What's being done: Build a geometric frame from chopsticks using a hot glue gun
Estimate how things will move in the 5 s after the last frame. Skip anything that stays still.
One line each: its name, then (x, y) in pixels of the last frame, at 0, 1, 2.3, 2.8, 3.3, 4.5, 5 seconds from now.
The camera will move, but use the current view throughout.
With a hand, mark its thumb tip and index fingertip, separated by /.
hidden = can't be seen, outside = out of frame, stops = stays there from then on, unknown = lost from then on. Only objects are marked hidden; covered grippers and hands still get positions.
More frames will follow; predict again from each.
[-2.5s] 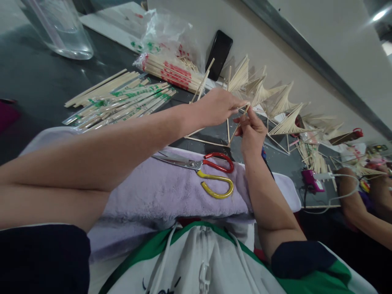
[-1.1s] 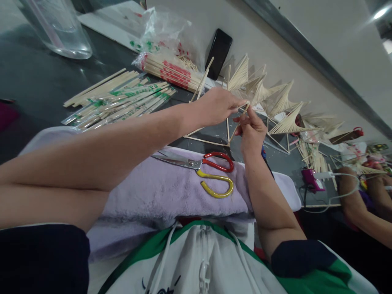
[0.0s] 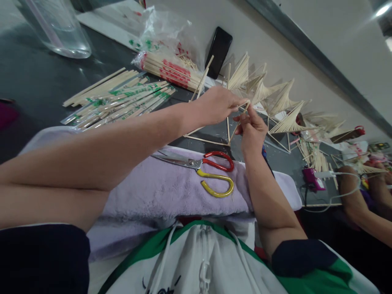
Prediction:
left hand: (235, 109)/(246, 104) (234, 112)/(245, 108) (230, 112)/(238, 104) stops
right hand: (242, 114)/(246, 100) (240, 115)/(246, 100) (236, 118)/(237, 101) stops

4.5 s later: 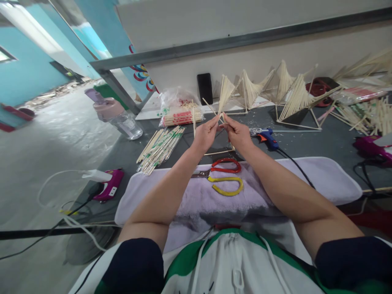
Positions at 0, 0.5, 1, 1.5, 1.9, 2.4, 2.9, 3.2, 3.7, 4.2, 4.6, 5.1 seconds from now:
blue hot glue gun: (266, 136) (266, 136) (266, 136) (262, 133) (258, 131) (262, 135) (271, 118) (262, 112) (255, 101) (253, 102) (255, 103) (250, 100)
left hand: (217, 125)/(222, 115) (217, 124)/(222, 115) (218, 124)/(222, 116) (214, 131)/(207, 113) (216, 132)/(204, 111) (215, 133)/(205, 113) (217, 133)/(210, 117) (217, 133)/(211, 118) (217, 135)/(214, 120) stops
right hand: (225, 127)/(220, 114) (225, 127)/(220, 113) (225, 127)/(220, 114) (248, 118)/(244, 110) (260, 138)/(269, 137) (263, 142)/(269, 141) (266, 129)/(270, 124) (253, 125)/(256, 114) (248, 114)/(256, 101) (248, 114)/(256, 104) (250, 115)/(259, 102) (245, 112)/(254, 99)

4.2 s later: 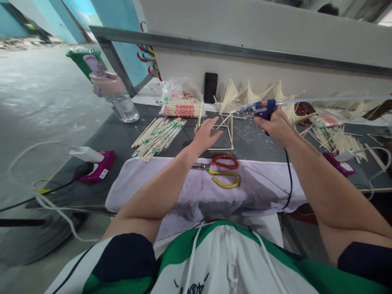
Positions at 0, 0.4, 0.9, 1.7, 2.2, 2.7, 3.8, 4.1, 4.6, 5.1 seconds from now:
blue hot glue gun: (262, 109) (263, 109) (260, 106) (262, 111) (264, 108) hidden (263, 108) (260, 117) (260, 121) (261, 120)
left hand: (222, 132)/(220, 119) (222, 132)/(220, 119) (222, 133)/(220, 119) (221, 133)/(220, 120) (221, 134)/(220, 121) (221, 134)/(221, 121) (217, 132)/(223, 128) (217, 132)/(222, 127) (218, 132)/(223, 128) (217, 134)/(221, 132)

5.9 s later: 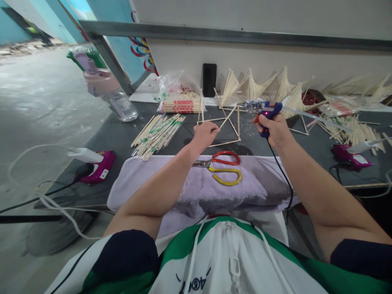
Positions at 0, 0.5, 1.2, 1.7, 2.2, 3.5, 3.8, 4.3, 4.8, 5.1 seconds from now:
blue hot glue gun: (266, 110) (268, 113) (264, 123) (266, 138) stops
left hand: (217, 130)/(219, 133) (217, 130)/(218, 134) (217, 130)/(219, 133) (218, 131)/(219, 133) (218, 129)/(219, 124) (227, 115)/(229, 111) stops
right hand: (256, 115)/(261, 116) (257, 119)/(262, 119) (260, 121)/(259, 122) (266, 129)/(265, 136) (235, 119)/(236, 106) (228, 123)/(226, 109) stops

